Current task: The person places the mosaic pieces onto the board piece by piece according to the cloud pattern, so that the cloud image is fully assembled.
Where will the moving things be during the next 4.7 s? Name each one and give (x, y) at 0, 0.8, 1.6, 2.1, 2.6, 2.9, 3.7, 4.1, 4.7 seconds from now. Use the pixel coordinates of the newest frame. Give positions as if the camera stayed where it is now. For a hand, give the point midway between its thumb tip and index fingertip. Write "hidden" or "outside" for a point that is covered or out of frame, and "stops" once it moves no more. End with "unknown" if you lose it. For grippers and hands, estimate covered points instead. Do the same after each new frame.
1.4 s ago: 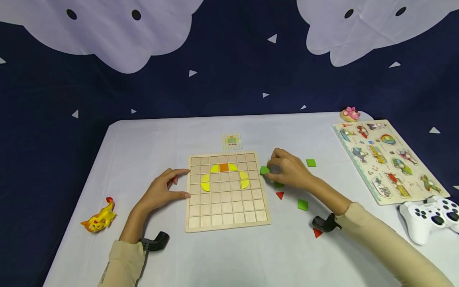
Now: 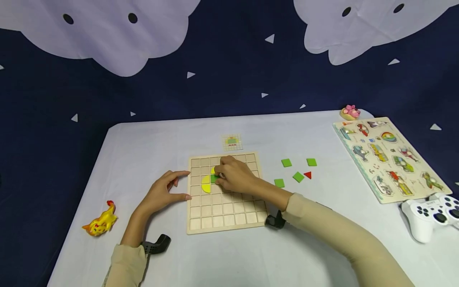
green square tile: (286, 163) (286, 163) (286, 164) (264, 165) (229, 176) (224, 177) stops
right hand: (216, 180) (248, 169) (290, 166) (267, 167) (232, 177) (227, 179) (261, 169) (297, 165) (315, 164)

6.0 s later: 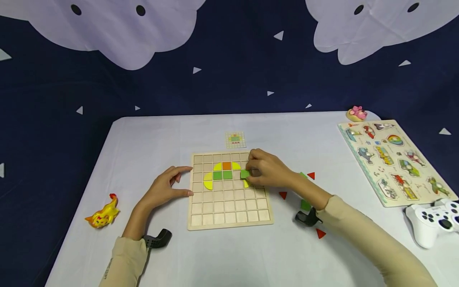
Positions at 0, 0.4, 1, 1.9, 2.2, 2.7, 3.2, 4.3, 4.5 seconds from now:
green square tile: hidden hidden hidden (282, 182) (275, 180) (247, 183) (224, 186) (218, 185) (218, 185)
right hand: (248, 175) (240, 175) (251, 171) (285, 184) (278, 182) (249, 184) (226, 188) (229, 182) (252, 177)

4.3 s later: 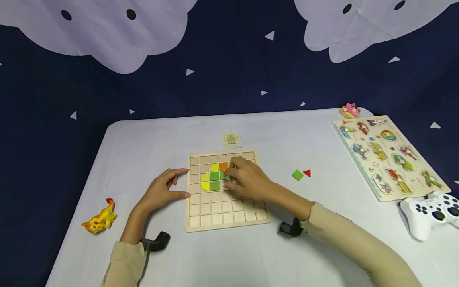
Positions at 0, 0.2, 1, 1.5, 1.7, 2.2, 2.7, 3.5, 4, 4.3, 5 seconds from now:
green square tile: (298, 175) (298, 175) (297, 175) (283, 174) (267, 176) (234, 183) (225, 185) stops
green square tile: (302, 203) (302, 203) (302, 203) (302, 203) (302, 203) (302, 203) (302, 203) (302, 203) (302, 203) (303, 201) (280, 194)
right hand: (226, 182) (248, 177) (300, 178) (286, 177) (270, 178) (237, 184) (227, 186) (256, 179) (293, 197) (305, 205) (284, 196)

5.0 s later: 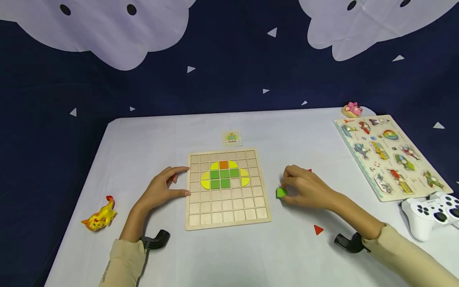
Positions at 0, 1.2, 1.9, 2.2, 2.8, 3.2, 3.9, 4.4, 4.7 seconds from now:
green square tile: (280, 193) (235, 182) stops
red triangle tile: (318, 230) (318, 230) (318, 230) (318, 230) (319, 229) (313, 221) (270, 204) (242, 199) (226, 196)
right hand: (284, 196) (237, 185) (282, 205) (304, 218) (318, 228) (313, 223) (270, 205) (242, 200) (227, 199)

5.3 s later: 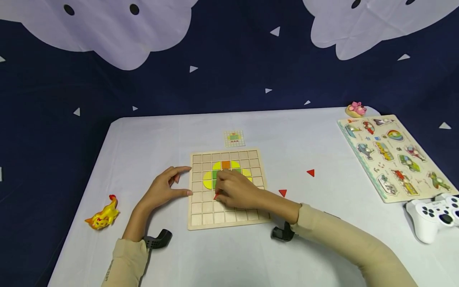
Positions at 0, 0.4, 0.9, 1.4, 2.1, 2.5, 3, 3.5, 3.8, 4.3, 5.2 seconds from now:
red triangle tile: (283, 192) (283, 192) (283, 192) (283, 192) (281, 190) (273, 187) (242, 191) (228, 195) stops
right hand: (217, 196) (217, 196) (254, 188) (284, 194) (286, 191) (277, 188) (245, 192) (230, 195) (229, 196) (249, 187) (314, 173)

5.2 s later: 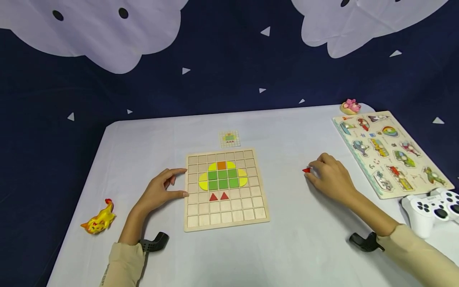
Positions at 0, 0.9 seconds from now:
red triangle tile: (306, 170) (278, 174)
right hand: (309, 172) (284, 175)

